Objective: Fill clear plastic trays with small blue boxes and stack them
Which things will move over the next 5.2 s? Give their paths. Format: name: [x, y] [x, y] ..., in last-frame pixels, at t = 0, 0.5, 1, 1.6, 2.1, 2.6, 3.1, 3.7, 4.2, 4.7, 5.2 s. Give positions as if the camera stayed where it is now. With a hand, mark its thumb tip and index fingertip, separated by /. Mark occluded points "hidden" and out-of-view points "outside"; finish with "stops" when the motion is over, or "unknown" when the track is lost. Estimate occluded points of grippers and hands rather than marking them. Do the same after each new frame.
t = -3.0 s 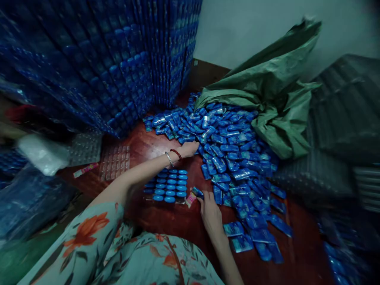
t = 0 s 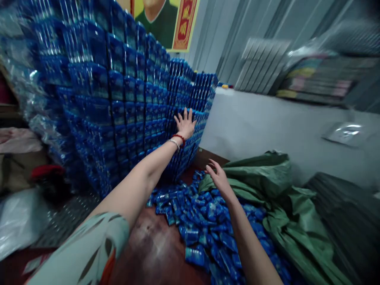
clear plastic tray: [92, 254] [92, 254] [108, 264] outside outside outside outside outside outside outside outside
small blue box: hidden hidden hidden hidden hidden [141, 251] outside outside outside outside outside
left hand: [195, 120]/[190, 109] [155, 211]/[159, 208] outside/[122, 284] outside [154, 250]/[155, 226] [140, 255]/[148, 239] [117, 284]/[123, 269] outside outside outside outside
right hand: [206, 165]/[207, 158] [168, 196]/[170, 189] [164, 224]/[161, 217] [192, 275]/[188, 254] [179, 241]/[180, 222] [160, 250]/[154, 242] outside outside outside outside outside

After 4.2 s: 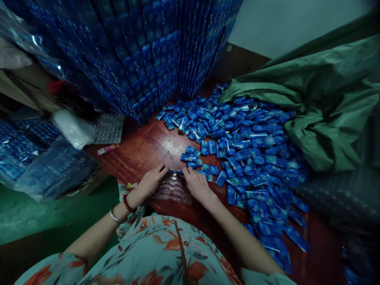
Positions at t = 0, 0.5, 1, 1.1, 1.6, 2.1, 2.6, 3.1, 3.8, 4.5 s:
clear plastic tray: [173, 188] [174, 183] [193, 207] [195, 207] [202, 209] [201, 207] [201, 207] [201, 207] [187, 203] [180, 198]
small blue box: [169, 171] [182, 180] [195, 189] [199, 190] [197, 187] [183, 180] stops
small blue box: [179, 172] hidden hidden hidden [194, 187] stops
small blue box: hidden hidden hidden hidden hidden [178, 161] [181, 196] [186, 185] [183, 187] [181, 185]
small blue box: hidden hidden hidden hidden hidden [189, 169] [225, 204] [207, 191] [194, 194] [192, 191]
small blue box: hidden hidden hidden hidden hidden hidden hidden hidden [157, 169] [163, 183]
small blue box: hidden hidden hidden hidden hidden hidden [210, 179] [210, 179] [210, 179] [204, 206]
left hand: [159, 174]/[170, 170] [170, 169]/[176, 169] [179, 188]/[189, 186] [181, 188]/[193, 185] [192, 187]/[200, 178] [178, 166]/[176, 160] [174, 198]/[180, 193] [177, 188]/[186, 184] [173, 186]/[183, 181] [165, 184]/[165, 180]
right hand: [186, 175]/[183, 172] [184, 170]/[181, 168] [218, 170]/[230, 159] [215, 163]/[223, 150] [190, 156]/[186, 146] [189, 172]/[192, 164] [226, 201]/[226, 192] [209, 195]/[205, 189] [202, 190]/[195, 181] [206, 207]/[204, 197]

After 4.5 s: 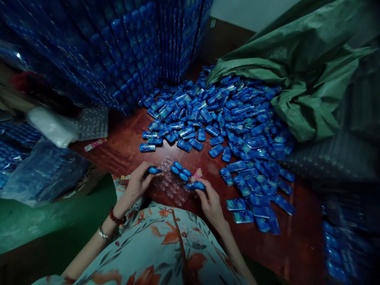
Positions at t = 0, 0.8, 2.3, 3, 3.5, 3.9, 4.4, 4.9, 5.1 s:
small blue box: [154, 170] [173, 177] stops
small blue box: [195, 186] [182, 179] stops
small blue box: hidden [148, 147] [168, 185] [170, 182] stops
small blue box: hidden hidden [153, 143] [157, 143] [161, 190] [168, 187] stops
small blue box: hidden hidden [204, 150] [204, 148] [190, 188] [181, 188] stops
small blue box: hidden hidden hidden hidden hidden hidden hidden [166, 139] [155, 157]
small blue box: hidden hidden hidden hidden hidden hidden [188, 137] [187, 143] [200, 164]
left hand: [157, 171]/[157, 168] [173, 183]/[174, 185] [167, 187]/[174, 185] [159, 145]/[163, 140] [159, 191]/[162, 187] [164, 191]/[172, 185] [163, 173]/[166, 170] [170, 146]/[174, 138] [153, 162]/[156, 155]
right hand: [199, 187]/[196, 179] [186, 181]/[179, 179] [185, 190]/[178, 185] [204, 150]/[202, 140] [195, 192]/[192, 183] [189, 191]/[180, 187] [187, 176]/[183, 169] [191, 149]/[192, 143] [205, 168]/[204, 165]

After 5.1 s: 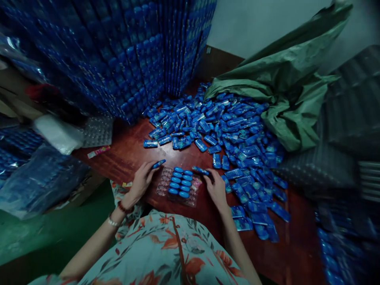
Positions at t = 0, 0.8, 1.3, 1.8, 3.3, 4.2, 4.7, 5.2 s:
clear plastic tray: [178, 186] [178, 186] [178, 186] [180, 183] [186, 172] stops
small blue box: [159, 164] [164, 195] [165, 197] [173, 195] [182, 179] stops
small blue box: [201, 171] [192, 204] [185, 201] [182, 197] [190, 184] stops
small blue box: [151, 144] [151, 144] [151, 144] [151, 144] [151, 144] [154, 143] [159, 148] [171, 157]
small blue box: hidden hidden hidden hidden [187, 147] [213, 171] [203, 165] [200, 163]
left hand: [156, 168]/[159, 162] [161, 192]/[162, 183] [157, 199]/[162, 190] [166, 198]/[170, 196] [172, 143]/[175, 143] [155, 145]/[151, 140] [156, 153]/[159, 147] [165, 161]/[171, 161]
right hand: [205, 174]/[204, 172] [198, 202]/[198, 193] [193, 209]/[187, 200] [185, 202]/[178, 197] [192, 150]/[188, 142] [216, 174]/[218, 169] [208, 168]/[199, 163] [204, 166]/[198, 163]

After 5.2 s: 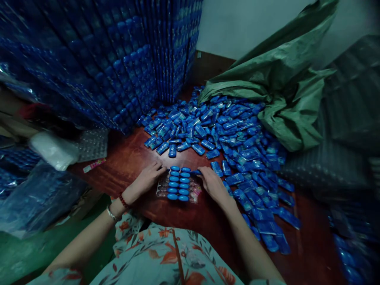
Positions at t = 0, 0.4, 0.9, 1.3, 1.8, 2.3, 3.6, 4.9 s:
small blue box: [195, 173] [193, 173] [189, 178] stops
small blue box: hidden hidden [165, 148] [142, 170] [160, 176] [159, 173] stops
small blue box: hidden hidden hidden [219, 175] [191, 184] [189, 180] stops
left hand: [160, 172]/[167, 171] [164, 169]/[172, 168] [166, 151]/[168, 142] [145, 172]/[145, 163] [156, 179]/[166, 174] [155, 164]/[161, 158] [156, 184]/[163, 180] [155, 180]/[163, 172]
right hand: [201, 174]/[195, 171] [196, 175]/[189, 172] [175, 152]/[168, 152] [221, 173]/[220, 167] [195, 185]/[191, 179] [198, 171]/[193, 166] [193, 189]/[189, 190] [197, 178]/[198, 177]

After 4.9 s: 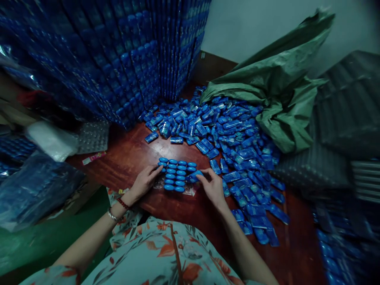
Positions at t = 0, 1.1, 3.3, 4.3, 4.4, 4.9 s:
small blue box: [195, 177] [192, 189] hidden hidden hidden hidden
small blue box: hidden hidden [222, 182] [193, 174] stops
small blue box: [151, 138] [151, 138] [152, 136] [138, 166] [138, 166] [145, 170]
left hand: [156, 174]/[164, 166] [185, 192]/[190, 187] [154, 133]/[151, 129] [139, 162]/[138, 160] [139, 162]/[138, 160] [143, 169]/[143, 163]
right hand: [197, 173]/[198, 173] [197, 189]/[196, 182] [219, 190]/[215, 189] unknown

